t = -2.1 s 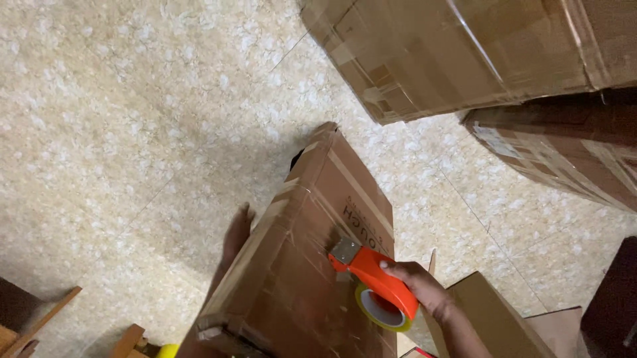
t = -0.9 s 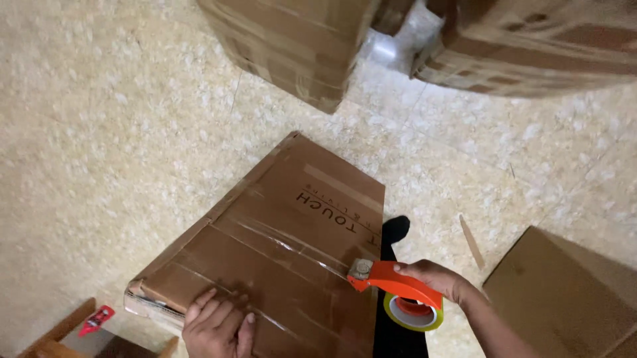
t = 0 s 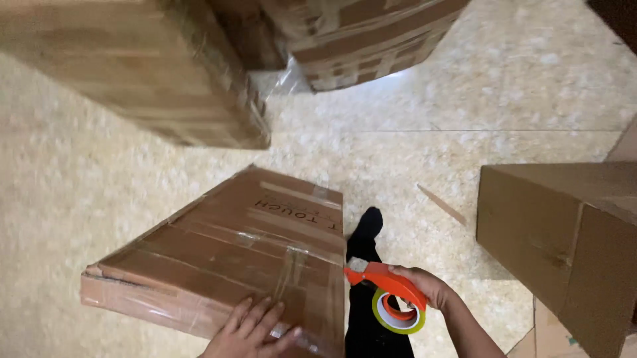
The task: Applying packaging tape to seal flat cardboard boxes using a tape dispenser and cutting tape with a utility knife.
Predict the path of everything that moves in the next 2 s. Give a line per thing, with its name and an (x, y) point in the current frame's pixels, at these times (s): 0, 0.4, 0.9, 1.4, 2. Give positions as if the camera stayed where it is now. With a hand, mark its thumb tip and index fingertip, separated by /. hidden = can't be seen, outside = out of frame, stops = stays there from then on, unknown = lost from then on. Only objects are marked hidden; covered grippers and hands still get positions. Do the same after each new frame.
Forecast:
flat brown cardboard box with white contents: (239, 264) (158, 208) (178, 149) (276, 114) (279, 112)
orange tape dispenser: (390, 291) (342, 291) (219, 264) (181, 249) (171, 240)
left hand: (281, 354)/(296, 322) (245, 227)/(224, 152) (244, 119)/(165, 14) (331, 72)/outside (325, 65)/outside
right hand: (391, 265)/(385, 277) (368, 275)/(347, 282) (251, 253)/(230, 255) (207, 252)/(190, 246) (201, 228)/(182, 229)

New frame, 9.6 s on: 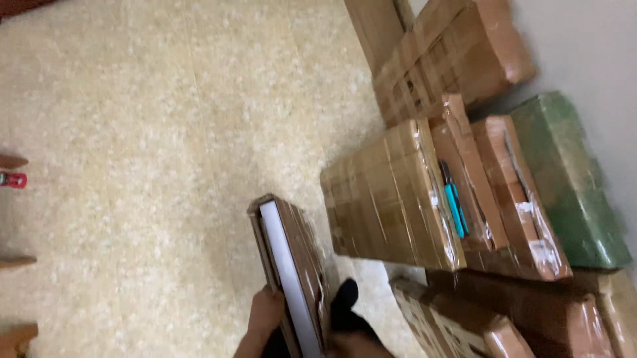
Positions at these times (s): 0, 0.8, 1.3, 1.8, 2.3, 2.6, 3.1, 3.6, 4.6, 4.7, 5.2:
flat brown cardboard box with white contents: (292, 273) (283, 282) (286, 270) (277, 296) (258, 295) (255, 283) (257, 264) (243, 282) (249, 280) (245, 281) (258, 260)
teal utility knife: (453, 204) (436, 189) (460, 187) (297, 308) (265, 343) (268, 344) outside outside outside outside outside
left hand: (276, 291)/(274, 288) (272, 296)/(268, 297) (278, 285)/(271, 282) (257, 232)/(253, 199) (237, 238)/(231, 222) (256, 348)/(253, 327) outside outside/(234, 335) outside/(249, 338) outside/(230, 331) outside
right hand: (349, 319)/(346, 314) (444, 208)/(448, 206) (460, 205)/(477, 206) (314, 319)/(324, 326) outside/(303, 354) (289, 357)/(298, 357) outside outside outside outside outside

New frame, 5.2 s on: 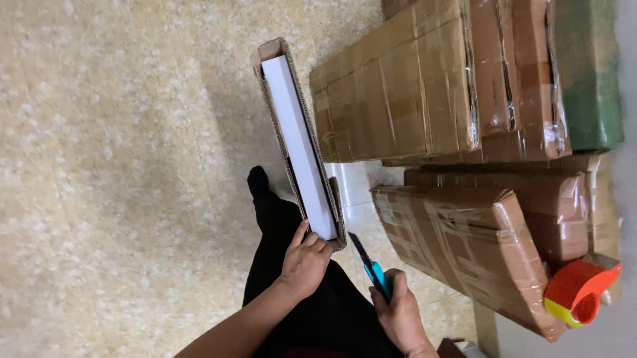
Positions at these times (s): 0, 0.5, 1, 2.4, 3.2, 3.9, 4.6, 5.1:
flat brown cardboard box with white contents: (299, 147) (297, 143) (295, 141) (318, 137) (318, 135) (322, 135) (323, 139) (329, 137)
teal utility knife: (375, 273) (363, 272) (356, 263) (355, 273) (344, 264) (340, 259) (340, 265) (339, 258)
left hand: (326, 254)/(327, 251) (325, 252)/(329, 242) (323, 250)/(327, 244) (328, 236)/(336, 224) (332, 233)/(336, 222) (331, 230)/(333, 224) (333, 227)/(334, 225) (336, 227)/(335, 226)
right hand: (372, 291)/(386, 278) (365, 291)/(373, 277) (361, 278)/(368, 273) (350, 289)/(358, 283) (339, 275)/(349, 275) (335, 269)/(345, 269) stops

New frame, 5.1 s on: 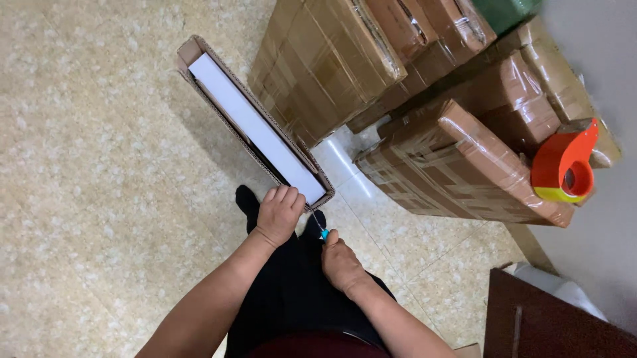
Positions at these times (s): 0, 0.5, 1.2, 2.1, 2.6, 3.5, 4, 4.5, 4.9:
flat brown cardboard box with white contents: (257, 126) (256, 125) (259, 128) (262, 133) (266, 171) (275, 166) stops
teal utility knife: (324, 234) (323, 235) (318, 231) (331, 237) (325, 166) (236, 123) (235, 126) (232, 128) (226, 125)
left hand: (301, 206)/(299, 205) (301, 207)/(302, 203) (301, 209)/(303, 204) (301, 209)/(298, 205) (251, 169)/(232, 158) (220, 125)/(207, 118) (216, 127)/(213, 127) (219, 132)/(215, 130) (219, 132)/(216, 131)
right hand: (324, 246)/(332, 244) (325, 250)/(331, 249) (328, 232)/(331, 244) (346, 251)/(347, 248) (319, 181)/(327, 184) (240, 132)/(250, 128) (242, 136)/(251, 130) (245, 134)/(248, 131) (240, 131)/(243, 128)

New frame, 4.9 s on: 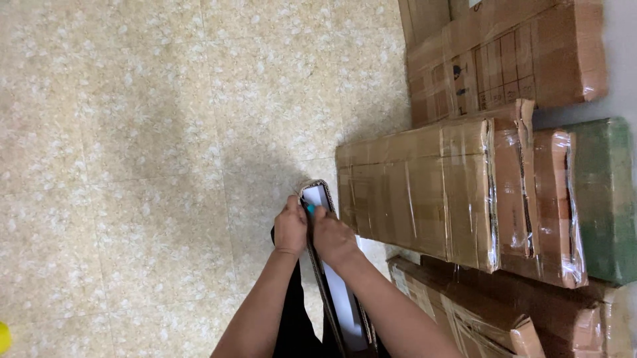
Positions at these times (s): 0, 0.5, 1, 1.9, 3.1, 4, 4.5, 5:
flat brown cardboard box with white contents: (333, 273) (331, 271) (332, 268) (332, 271) (332, 264) (332, 264) (328, 259) (324, 246)
teal utility knife: (311, 209) (306, 203) (327, 226) (332, 207) (333, 187) (373, 267) (364, 268) (511, 226)
left hand: (299, 207)/(297, 204) (300, 209)/(296, 208) (301, 202)/(296, 193) (313, 185)/(319, 173) (319, 182)/(324, 173) (321, 196)/(321, 183) (321, 221)/(328, 201) (307, 211)/(314, 189)
right hand: (320, 224)/(323, 220) (309, 220)/(317, 213) (328, 238)/(338, 234) (325, 220)/(341, 206) (321, 204)/(337, 199) (370, 277)/(374, 276) (359, 277)/(366, 274) (500, 233)/(509, 235)

